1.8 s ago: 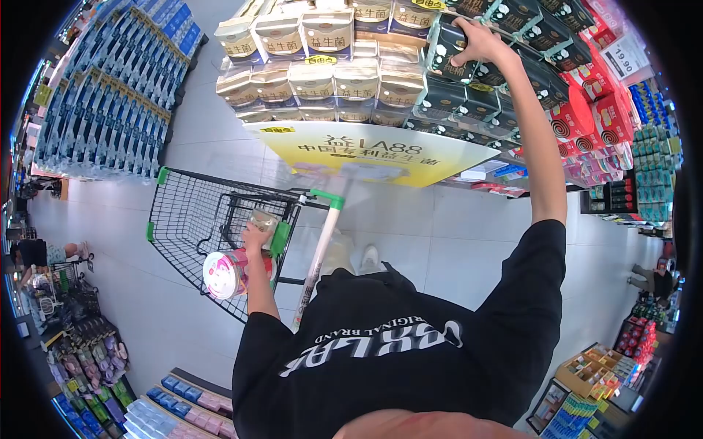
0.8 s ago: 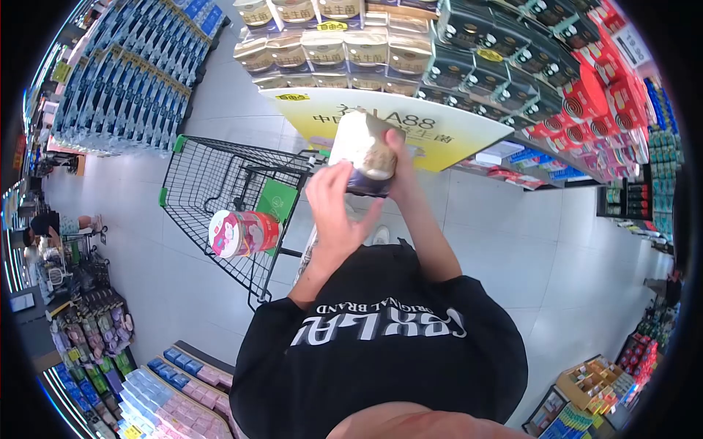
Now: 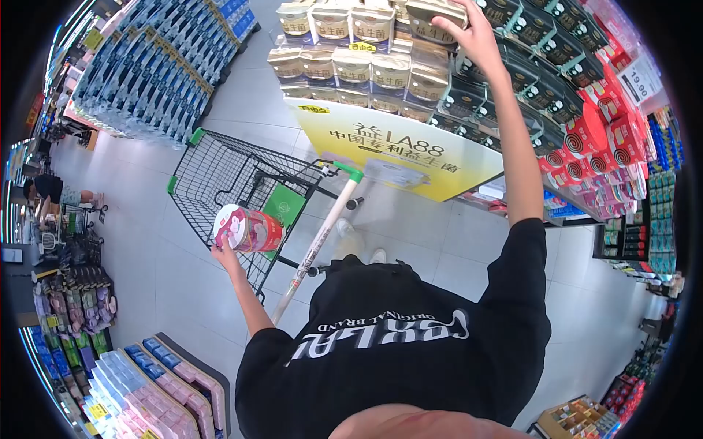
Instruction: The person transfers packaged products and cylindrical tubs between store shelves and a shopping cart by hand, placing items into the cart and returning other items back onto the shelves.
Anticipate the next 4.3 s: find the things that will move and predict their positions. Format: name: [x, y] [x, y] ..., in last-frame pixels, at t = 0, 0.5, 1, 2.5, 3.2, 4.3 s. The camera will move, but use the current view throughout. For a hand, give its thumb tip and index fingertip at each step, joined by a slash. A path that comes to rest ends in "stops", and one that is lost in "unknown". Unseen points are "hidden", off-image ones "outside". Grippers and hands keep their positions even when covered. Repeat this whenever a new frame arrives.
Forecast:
beige and gold sanitary pad pack: [435, 20] [424, 37] stops
pink tub with white lid: [238, 228] [240, 230] [279, 229] [512, 237] [583, 326] [639, 191]
left hand: [223, 235]/[216, 237] [225, 240]/[235, 237] [244, 246]/[277, 234] [526, 201]/[524, 217] [586, 328]/[598, 311] [637, 221]/[643, 202]
right hand: [435, 22]/[447, 1] [387, 98]/[384, 77] [306, 252]/[274, 187] [534, 247]/[518, 240] [584, 344]/[585, 331] [651, 199]/[647, 190]

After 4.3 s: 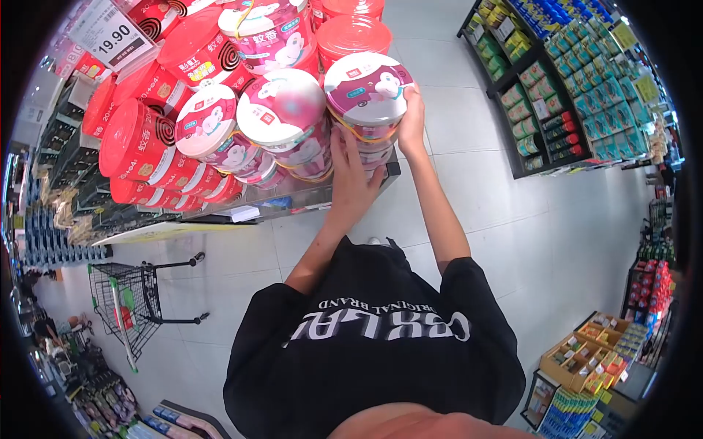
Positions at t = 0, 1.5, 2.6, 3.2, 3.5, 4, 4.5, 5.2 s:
pink tub with white lid: [368, 97] hidden hidden hidden hidden hidden [324, 120] [324, 120]
red mosquito coil tub: [124, 318] [124, 318] [133, 321] [121, 333] [113, 332] [134, 326] [99, 241] [101, 172]
left hand: [380, 167]/[343, 126] [234, 361]/[234, 361] [128, 316]/[121, 326] [106, 340]/[110, 333] [96, 351]/[99, 339] [122, 340]/[125, 323] [100, 286]/[78, 242] [131, 281]/[112, 269]
right hand: [409, 87]/[396, 75] [146, 339]/[141, 336] [132, 322]/[129, 322] [112, 337]/[107, 328] [103, 327]/[107, 318] [130, 336]/[135, 313] [112, 280]/[100, 233] [212, 257]/[205, 249]

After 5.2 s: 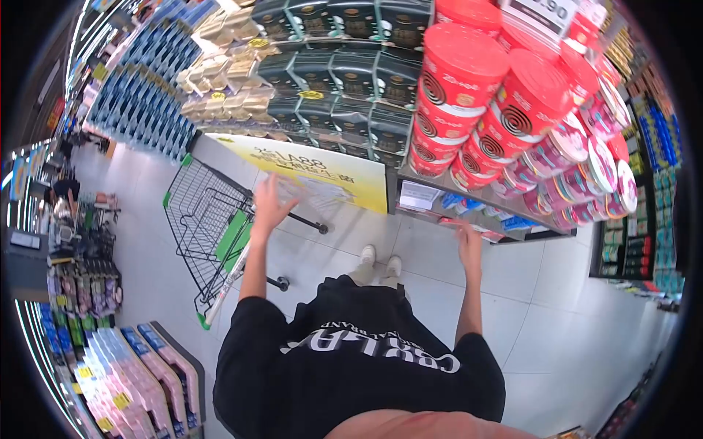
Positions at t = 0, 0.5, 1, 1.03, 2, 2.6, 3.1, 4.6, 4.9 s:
shopping cart with green trim: [216, 230] [215, 223] [197, 212] [195, 212] [177, 208] [177, 208] [177, 208] [196, 209] [194, 208]
dark green sanitary pad pack: [281, 70] [281, 70] [281, 70] [281, 70] [281, 70] [281, 70] [284, 68] [218, 199] [217, 198]
beige and gold sanitary pad pack: [237, 68] [237, 68] [242, 76] [237, 75] [204, 192] [218, 205] [206, 202] [202, 203] [199, 199]
left hand: [296, 202]/[274, 173] [254, 238]/[248, 233] [224, 241]/[224, 238] [223, 241]/[223, 237] [202, 214]/[181, 196] [219, 212]/[206, 208] [211, 209]/[202, 199] [201, 199]/[206, 206] [208, 222]/[216, 224]
right hand: [462, 233]/[456, 220] [302, 174]/[300, 167] [236, 80]/[237, 59] [232, 78]/[233, 57] [220, 173]/[210, 175] [255, 183]/[259, 177] [282, 80]/[273, 54] [243, 220]/[245, 208] [313, 277]/[309, 270]

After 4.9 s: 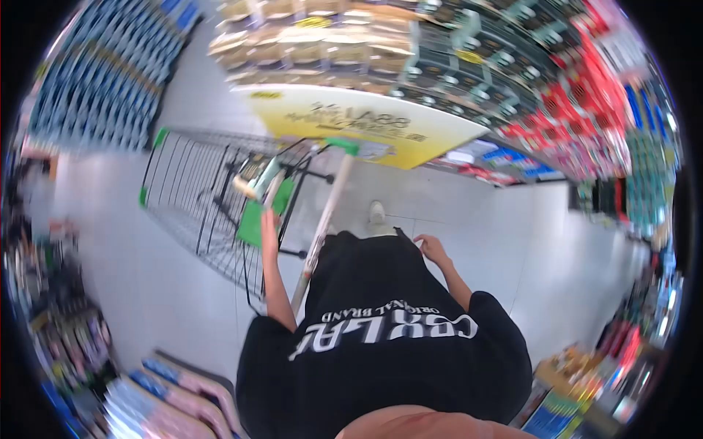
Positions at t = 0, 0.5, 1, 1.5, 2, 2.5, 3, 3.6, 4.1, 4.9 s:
shopping cart with green trim: [236, 198] [243, 194] [293, 210] [325, 215] [324, 220] [324, 220] [324, 220] [324, 220] [324, 220] [374, 233]
dark green sanitary pad pack: [261, 176] [263, 174] [312, 185] [347, 197] [361, 196] [361, 196] [361, 196] [361, 196] [361, 196] [372, 193]
beige and gold sanitary pad pack: [245, 182] hidden hidden hidden hidden hidden [351, 211] [351, 211] [351, 211] [370, 210]
red mosquito coil tub: [587, 88] [587, 88] [587, 88] [587, 88] [591, 92] [590, 92] [596, 174] [530, 254] [349, 258] [376, 254]
left hand: [268, 211]/[274, 212] [283, 206]/[289, 220] [338, 216]/[341, 232] [384, 229]/[374, 236] [595, 122]/[587, 75] [601, 100]/[578, 60] [606, 204]/[594, 146] [530, 277]/[505, 248] [350, 272]/[334, 270] [408, 248]/[393, 250]
right hand: [424, 245]/[416, 239] [445, 246]/[440, 239] [492, 256]/[490, 250] [546, 206]/[544, 199] [564, 172]/[560, 165] [595, 145]/[595, 136] [613, 193]/[595, 172] [558, 252]/[547, 219] [479, 261]/[474, 249] [496, 314]/[492, 309]

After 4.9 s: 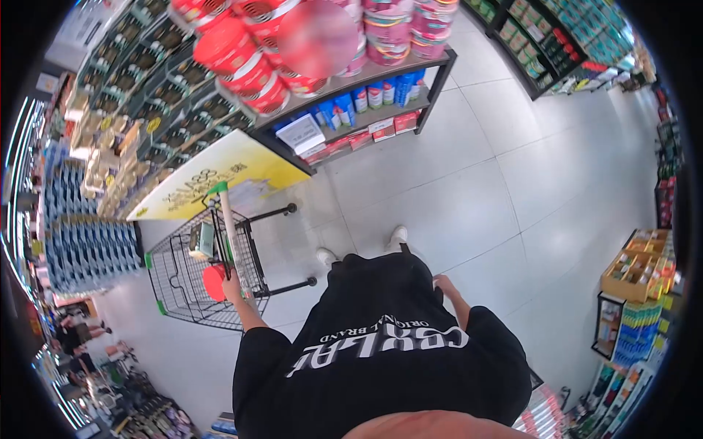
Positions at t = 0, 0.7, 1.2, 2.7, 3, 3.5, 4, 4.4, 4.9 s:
shopping cart with green trim: [203, 269] [248, 242] [277, 215] [309, 230] [309, 230] [309, 230] [278, 246] [262, 258] [232, 267]
dark green sanitary pad pack: [202, 239] [254, 217] [286, 193] [290, 194] [290, 194] [290, 194] [286, 197] [276, 204] [247, 219]
beige and gold sanitary pad pack: [198, 254] [252, 233] [283, 206] [290, 210] [290, 210] [290, 210] [289, 216] [277, 225] [249, 239]
pink tub with white lid: outside outside outside [490, 50] [478, 80] [418, 173] [304, 261] [287, 272] [251, 286]
red mosquito coil tub: [215, 282] [274, 264] [312, 243] [321, 246] [321, 246] [321, 246] [328, 248] [313, 259] [280, 272]
left hand: [232, 268]/[232, 273] [286, 190]/[274, 195] [321, 169]/[314, 176] [512, 67]/[489, 19] [506, 92]/[470, 56] [418, 192]/[398, 191] [305, 276]/[307, 279] [345, 259]/[332, 269] [310, 278]/[300, 281]
right hand: [434, 284]/[429, 279] [465, 42]/[472, 21] outside [508, 50]/[486, 49] [489, 75]/[473, 79] [446, 137]/[418, 130] [381, 199]/[361, 200] [365, 209]/[349, 212] [318, 228]/[310, 233]

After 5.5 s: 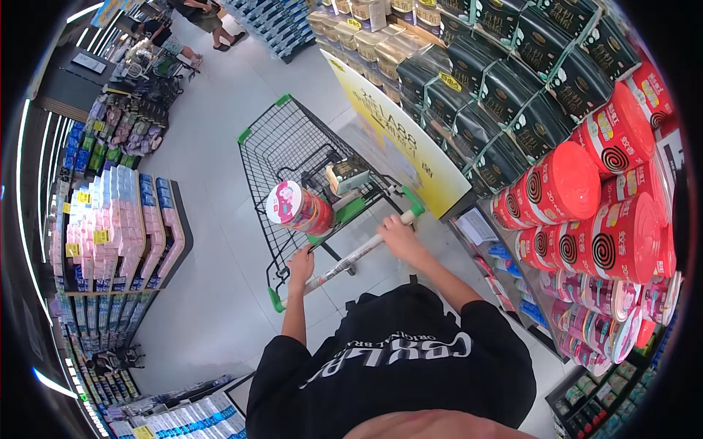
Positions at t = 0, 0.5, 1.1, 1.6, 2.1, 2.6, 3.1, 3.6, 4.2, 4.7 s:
shopping cart with green trim: [316, 181] [303, 151] [282, 137] [265, 124] [259, 120] [260, 121] [258, 117] [256, 115] [252, 116] [238, 116]
dark green sanitary pad pack: [351, 173] [334, 147] [319, 129] [305, 114] [302, 110] [304, 114] [318, 123] [320, 122] [310, 121] [314, 131]
beige and gold sanitary pad pack: [333, 179] [318, 149] [298, 133] [279, 117] [277, 109] [279, 112] hidden hidden hidden [253, 117]
pink tub with white lid: [291, 205] [278, 170] [260, 149] [245, 130] [244, 124] [245, 126] [240, 127] [239, 127] [236, 127] [226, 127]
red mosquito coil tub: [315, 217] [302, 186] [282, 165] [263, 148] [259, 140] [261, 143] [252, 137] [250, 136] [245, 139] [236, 141]
left hand: [311, 254]/[311, 246] [294, 219]/[295, 213] [274, 193]/[275, 190] [260, 169]/[259, 169] [258, 160]/[257, 160] [260, 164]/[257, 165] [301, 134]/[290, 111] [305, 128]/[295, 110] [292, 124]/[280, 112] [273, 144]/[263, 114]
right hand: [387, 238]/[383, 234] [365, 196]/[361, 193] [337, 175]/[330, 167] [302, 161]/[302, 146] [287, 159]/[296, 140] [301, 157]/[298, 150] [304, 164]/[300, 157] [302, 163]/[298, 157] [290, 169]/[292, 155] [283, 122]/[303, 119]

